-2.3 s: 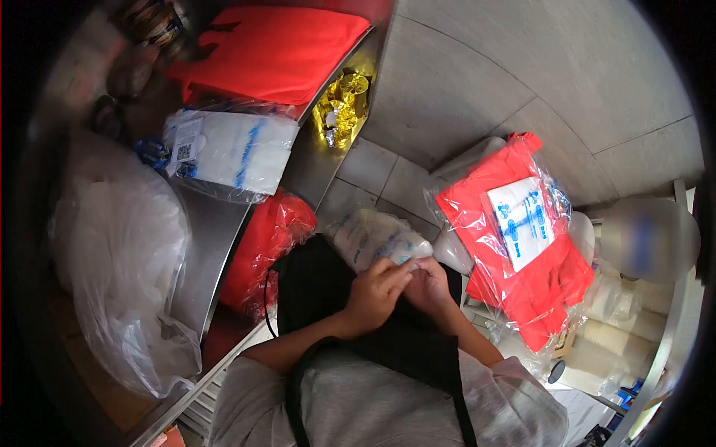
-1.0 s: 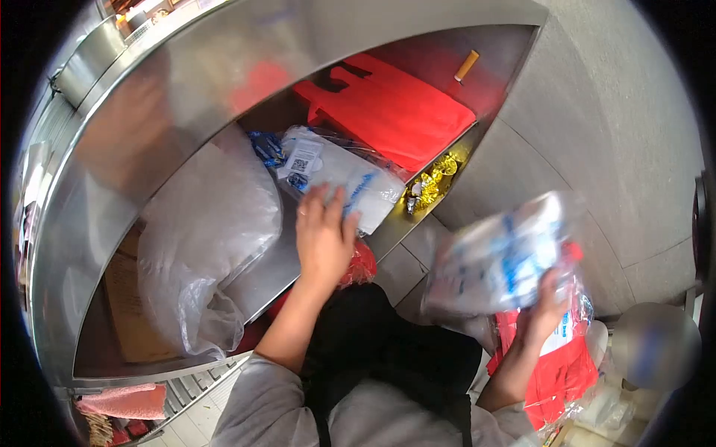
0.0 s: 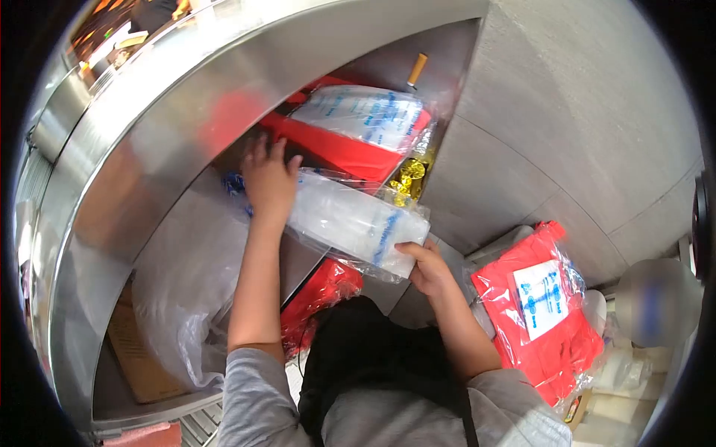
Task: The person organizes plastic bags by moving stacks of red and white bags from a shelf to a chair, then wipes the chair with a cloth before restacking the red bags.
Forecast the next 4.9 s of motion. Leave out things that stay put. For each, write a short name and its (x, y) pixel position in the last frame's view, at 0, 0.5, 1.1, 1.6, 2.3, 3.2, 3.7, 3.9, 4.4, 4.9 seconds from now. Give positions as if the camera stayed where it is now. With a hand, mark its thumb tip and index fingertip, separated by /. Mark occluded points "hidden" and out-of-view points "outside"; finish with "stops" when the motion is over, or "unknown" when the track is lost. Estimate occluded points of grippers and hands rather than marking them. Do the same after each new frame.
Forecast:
clear pack of bags with repeated blue logos: (360, 115) (356, 113) (320, 114) (339, 123) (353, 154) (357, 166) (364, 171) (365, 174) (365, 166) (345, 170)
long pack of white bags with blue stripe: (356, 223) (424, 259) (468, 223) (419, 220) hidden hidden hidden hidden hidden hidden
large translucent plastic bag: (188, 285) (188, 285) (188, 285) (188, 285) (188, 285) (186, 269) (181, 220) (182, 239) (189, 250) (189, 226)
blue lanyard with QR code badge: (237, 186) (277, 211) stops
left hand: (296, 158)/(278, 137) (425, 132)/(424, 121) (299, 135)/(307, 116) (356, 163)/(377, 131) (404, 213)/(425, 179) (228, 243)/(189, 214) (195, 212)/(178, 200) (208, 225)/(187, 196) (222, 324)/(176, 322) (204, 227)/(193, 221)
right hand: (397, 245)/(395, 230) (481, 283)/(477, 276) (515, 277)/(512, 267) (459, 272)/(461, 262) (401, 170)/(394, 164) (403, 191)/(394, 189) (398, 190)/(391, 185) (417, 185)/(393, 186) (391, 188)/(392, 178) (368, 190)/(367, 167)

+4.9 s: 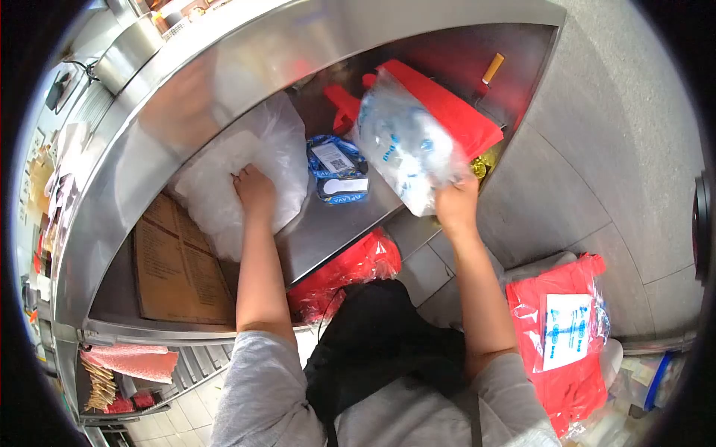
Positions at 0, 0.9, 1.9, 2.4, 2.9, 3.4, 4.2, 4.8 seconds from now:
clear pack of bags with repeated blue logos: (408, 143) (367, 129) (386, 161) stops
large translucent plastic bag: (244, 173) (262, 177) stops
small square pack of white bags with blue print: (567, 330) (567, 330) (567, 327) (591, 335) hidden hidden hidden hidden
stack of red bags: (559, 358) (559, 358) (559, 358) (559, 358) (568, 368) stops
clear plastic wrapper with pink and yellow logo: (559, 369) (559, 369) (559, 369) (559, 369) (572, 382) stops
left hand: (259, 177)/(249, 169) (373, 178)/(364, 141) (486, 262)/(501, 240) (527, 331)/(546, 299) stops
right hand: (427, 171)/(431, 150) (374, 185)/(379, 159) (581, 343)/(596, 353) (600, 353)/(611, 350) unknown

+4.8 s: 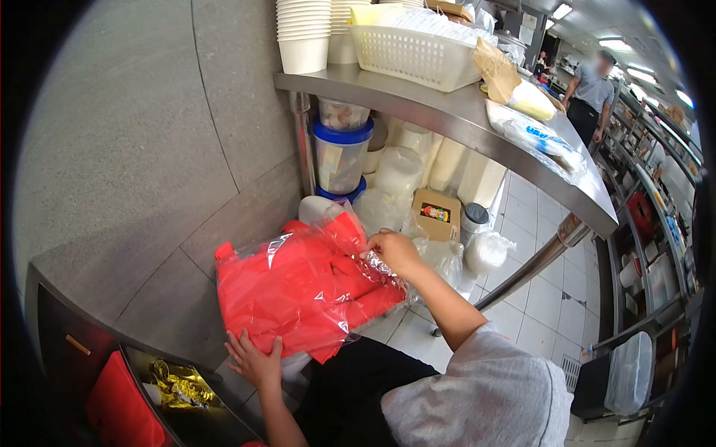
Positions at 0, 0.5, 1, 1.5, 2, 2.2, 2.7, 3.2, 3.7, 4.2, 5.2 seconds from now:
stack of red bags: (304, 291) (300, 291) (303, 291) (298, 292) (301, 290) (299, 289) (303, 294) (304, 299) (300, 290) (312, 290) (307, 309)
clear plastic wrapper with pink and yellow logo: (311, 287) (301, 292) (303, 291) (300, 288) (296, 293) (295, 292) (306, 291) (307, 293) (283, 301) (299, 294) (237, 327)
left hand: (278, 343)/(242, 332) (278, 342)/(242, 333) (279, 341)/(242, 332) (279, 343)/(243, 333) (278, 341)/(242, 333) (278, 340)/(238, 331) (233, 338)/(238, 337) (224, 341)/(232, 337) (210, 344)/(216, 345) (217, 303)/(229, 300) (135, 331)/(143, 331)
right hand: (373, 255)/(376, 250) (330, 277)/(326, 274) (317, 260)/(310, 240) (320, 264)/(310, 243) (318, 261)/(306, 241) (319, 263)/(303, 245) (323, 265)/(303, 251) (323, 262)/(306, 248) (323, 256)/(293, 245) (322, 275)/(301, 259) (341, 308)/(313, 294)

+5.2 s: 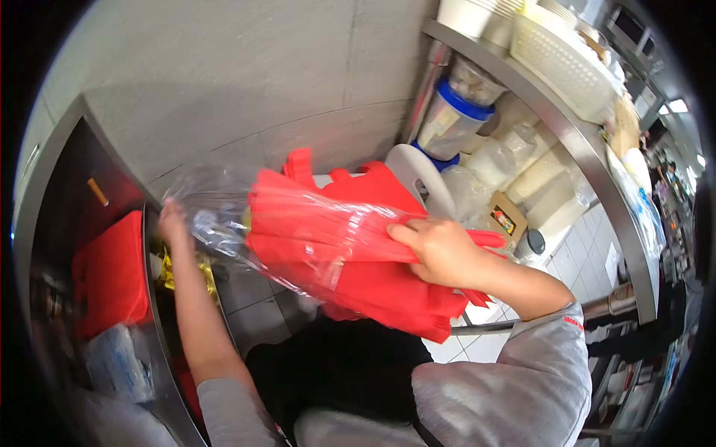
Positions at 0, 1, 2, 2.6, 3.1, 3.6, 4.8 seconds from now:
stack of red bags: (358, 248) (362, 166) (368, 178) (360, 202) stops
clear plastic wrapper with pink and yellow logo: (280, 235) (297, 320) (278, 292) (268, 285) (265, 231) (324, 117) (611, 407)
left hand: (168, 198)/(177, 201) (242, 370)/(229, 358) (174, 322)/(147, 306) (147, 298)/(114, 286) (91, 193)/(55, 187) (263, 328)/(209, 239) unknown
right hand: (414, 261)/(397, 234) (328, 168)/(330, 163) (348, 166)/(345, 161) (298, 213)/(280, 201) (353, 174)/(352, 184) (541, 64)/(513, 35) (635, 421)/(638, 412)

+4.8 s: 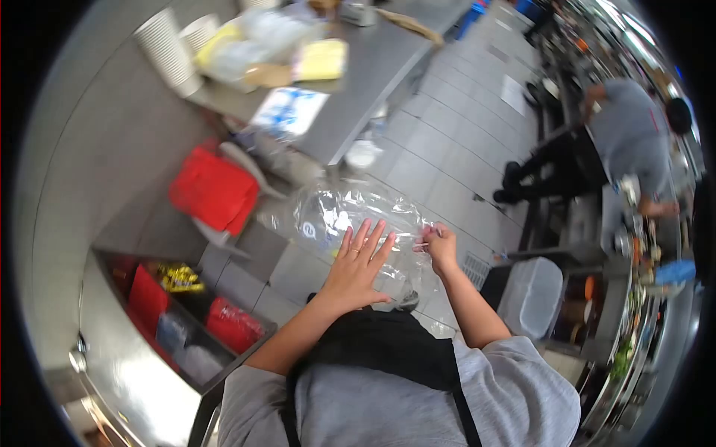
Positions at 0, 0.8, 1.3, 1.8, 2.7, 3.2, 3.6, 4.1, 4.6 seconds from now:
clear plastic wrapper with pink and yellow logo: (352, 229) (507, 267) (571, 294) (546, 288) (546, 288) hidden hidden hidden hidden
left hand: (389, 293)/(393, 238) (526, 259)/(525, 249) (541, 261)/(541, 237) (467, 259)/(454, 239) (270, 302)/(254, 299) (218, 282)/(209, 284) (215, 248)/(210, 247) (230, 214)/(213, 204) (230, 213)/(207, 207)
right hand: (420, 237)/(419, 230) (529, 281)/(549, 258) (577, 302)/(584, 303) (520, 281)/(520, 277) (335, 247)/(332, 240) (263, 206)/(262, 201) (246, 197)/(247, 196) (237, 195)/(245, 185) (218, 201)/(216, 192)

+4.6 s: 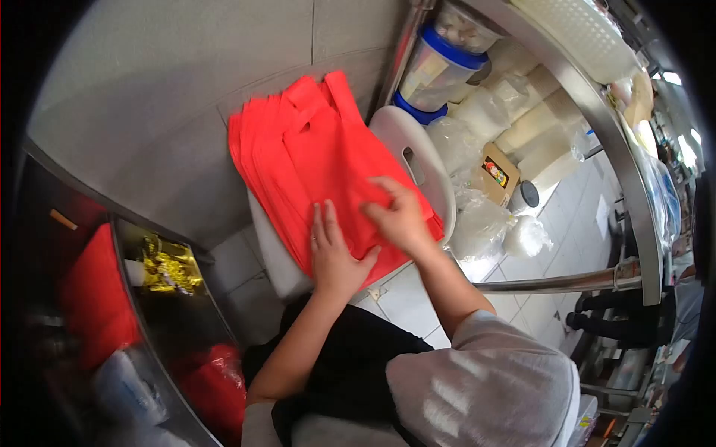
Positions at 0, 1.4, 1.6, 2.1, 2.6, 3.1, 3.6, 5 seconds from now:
left hand: (374, 248)/(328, 202) (142, 339)/(125, 306) (147, 346)/(125, 309) (145, 338)/(126, 320) (144, 332)/(127, 312) (145, 327)/(124, 293) (278, 274)/(272, 250) (278, 258)/(289, 239)
right hand: (365, 206)/(367, 182) (531, 296)/(530, 288) (525, 286)/(528, 280) (309, 269)/(295, 254) (269, 259)/(257, 248) (508, 272)/(506, 265) (416, 248)/(410, 241) (401, 245)/(394, 245)

